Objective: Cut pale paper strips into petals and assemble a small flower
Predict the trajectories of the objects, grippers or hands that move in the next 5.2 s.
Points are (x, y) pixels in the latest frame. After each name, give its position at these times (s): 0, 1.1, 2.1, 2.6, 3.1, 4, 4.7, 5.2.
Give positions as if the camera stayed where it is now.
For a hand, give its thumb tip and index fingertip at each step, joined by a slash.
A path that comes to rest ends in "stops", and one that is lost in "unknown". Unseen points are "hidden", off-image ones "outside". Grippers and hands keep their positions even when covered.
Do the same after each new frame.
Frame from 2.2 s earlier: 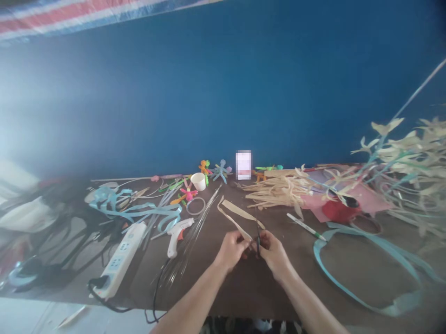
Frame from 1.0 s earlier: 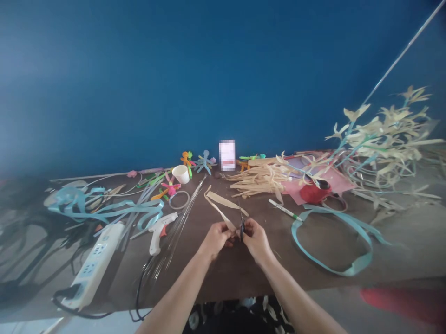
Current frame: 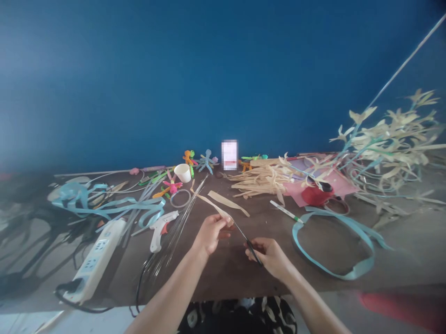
black-handled scissors: (247, 241) (249, 241) (251, 243) (251, 243) (252, 244) stops
pale paper strip with bent tip: (215, 208) (217, 208) (218, 207) (220, 206) (222, 202) (222, 207) stops
right hand: (247, 251)/(247, 253) (250, 251)/(254, 256) (251, 253)/(256, 258) stops

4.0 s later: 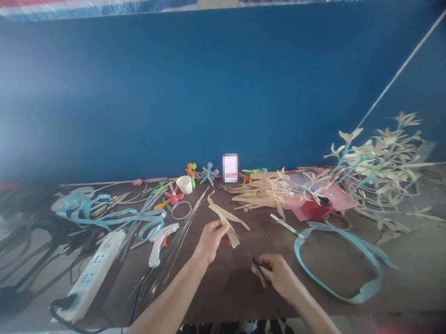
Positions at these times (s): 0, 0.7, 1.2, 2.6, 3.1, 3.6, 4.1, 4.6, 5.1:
right hand: (253, 267)/(257, 276) (252, 267)/(257, 276) (255, 269)/(259, 278) (256, 277)/(259, 285) (256, 276)/(260, 284) (256, 275)/(260, 284) (255, 273)/(259, 283) (252, 272)/(257, 281) (251, 269)/(256, 279)

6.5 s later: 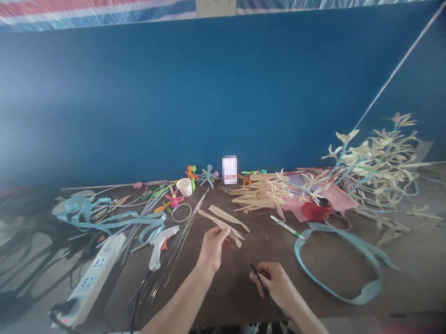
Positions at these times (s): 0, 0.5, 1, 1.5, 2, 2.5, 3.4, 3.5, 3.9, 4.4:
black-handled scissors: (252, 265) (250, 266) (248, 266) (248, 267) (247, 268) (260, 268) (256, 245) (254, 243) (249, 245) (258, 236)
pale paper strip with bent tip: (219, 223) (218, 225) (215, 226) (214, 228) (214, 227) (212, 213) (216, 213) stops
small pale paper petal: hidden hidden hidden hidden hidden (240, 260) (245, 257) (245, 255) (244, 250) (243, 242)
left hand: (229, 229)/(232, 232) (229, 231)/(231, 235) (229, 232)/(232, 234) (228, 233)/(233, 235) (227, 233)/(231, 235) (221, 223)/(221, 223) (241, 256)/(241, 257) (242, 255)/(242, 256) (240, 257)/(246, 249) (227, 239)/(228, 236)
right hand: (250, 273)/(256, 284) (248, 274)/(255, 285) (246, 271)/(254, 284) (246, 272)/(253, 285) (244, 272)/(253, 286) (256, 267)/(260, 280) (252, 259)/(255, 253) (250, 257)/(253, 249) (245, 256)/(249, 251) (247, 243)/(253, 241)

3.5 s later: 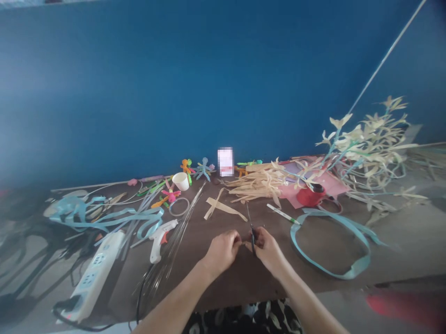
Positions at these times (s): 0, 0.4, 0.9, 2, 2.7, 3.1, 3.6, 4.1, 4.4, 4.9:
black-handled scissors: (252, 231) (247, 233) (255, 224) (251, 228) (250, 228) (245, 241) (245, 241) (245, 242) stops
small pale paper petal: (243, 243) (242, 238) (241, 231) (235, 232) (238, 232) (231, 231) stops
left hand: (240, 243)/(240, 244) (238, 245)/(243, 237) (225, 229)/(226, 226) (230, 226)/(232, 235) (236, 231)/(236, 235) (230, 230)/(231, 232) stops
right hand: (248, 244)/(250, 237) (243, 244)/(247, 239) (245, 232)/(250, 229) (242, 235)/(247, 231) (240, 236)/(246, 233) (246, 254)/(249, 254) (246, 255)/(254, 260) stops

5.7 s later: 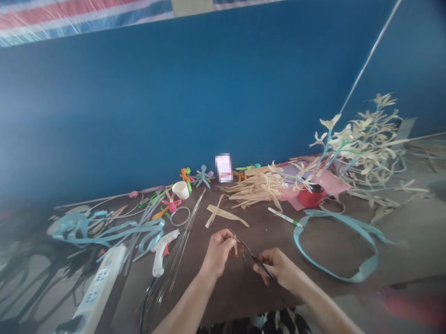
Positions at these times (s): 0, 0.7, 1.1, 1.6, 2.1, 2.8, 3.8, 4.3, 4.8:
black-handled scissors: (254, 257) (252, 257) (249, 258) (248, 257) (249, 257) (253, 257) (255, 258) (261, 245) (251, 247)
small pale paper petal: (235, 238) (228, 231) stops
left hand: (235, 242)/(235, 243) (229, 233)/(231, 235) (228, 233)/(230, 234) (228, 234)/(230, 235) (228, 233)/(230, 235) (230, 233)/(233, 235) (231, 233)/(233, 236) (229, 235)/(231, 239) (229, 235)/(228, 228)
right hand: (255, 266)/(261, 276) (252, 262)/(252, 274) (249, 270)/(252, 276) (250, 271)/(259, 278) (251, 271)/(257, 277) (256, 268)/(267, 277) (256, 268)/(267, 276) (267, 260)/(272, 256) (266, 259)/(263, 245)

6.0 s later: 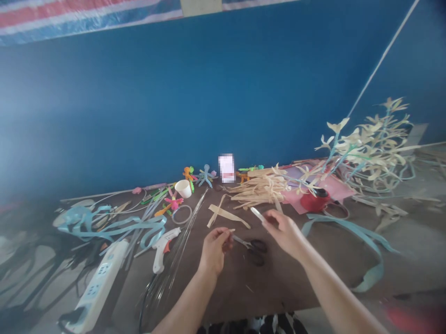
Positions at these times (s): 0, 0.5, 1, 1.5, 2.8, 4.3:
white and green marker pen: (265, 221) (240, 242) (242, 241) (239, 236) (252, 211) (248, 233)
left hand: (228, 232)/(228, 232) (234, 235)/(238, 233) (236, 237)/(240, 232) (236, 236)/(238, 240) (234, 232)/(233, 233) (232, 237)/(232, 237)
right hand: (266, 224)/(263, 220) (240, 240)/(234, 231) (242, 242)/(235, 229) (245, 238)/(236, 230) (251, 216)/(247, 208) (238, 237)/(240, 242)

